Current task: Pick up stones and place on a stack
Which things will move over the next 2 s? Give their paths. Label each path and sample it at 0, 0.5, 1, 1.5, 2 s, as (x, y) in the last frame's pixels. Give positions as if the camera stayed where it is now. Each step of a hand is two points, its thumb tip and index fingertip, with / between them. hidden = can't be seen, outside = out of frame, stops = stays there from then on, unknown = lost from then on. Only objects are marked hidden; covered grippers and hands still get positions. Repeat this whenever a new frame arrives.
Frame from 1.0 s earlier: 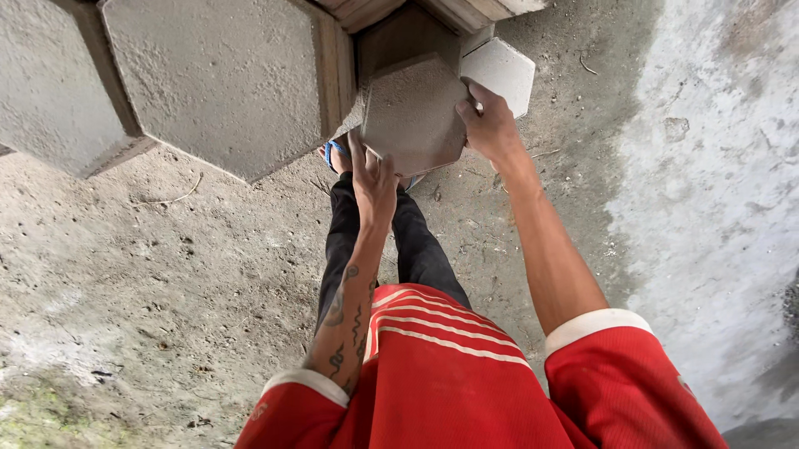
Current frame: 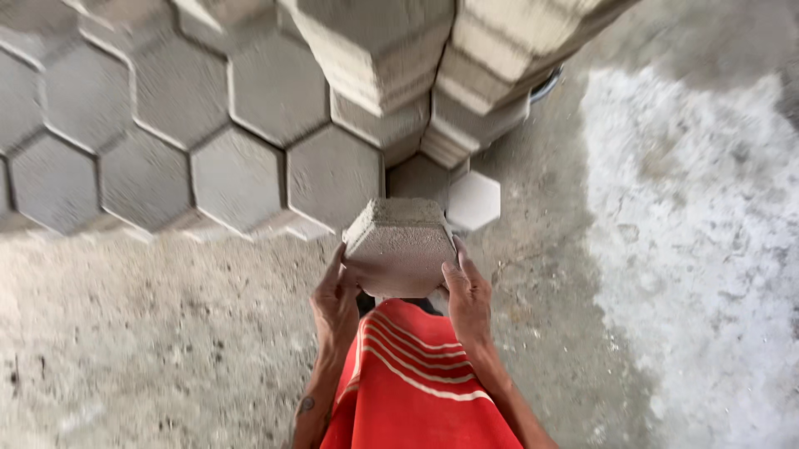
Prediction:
grey hexagonal paving stone: (398, 249) (321, 20) outside outside outside
left hand: (349, 273)/(342, 249) outside (267, 11)/outside (294, 44)/outside outside
right hand: (444, 260)/(452, 234) (386, 64)/(450, 33) (355, 56)/outside (331, 74)/outside (336, 23)/outside

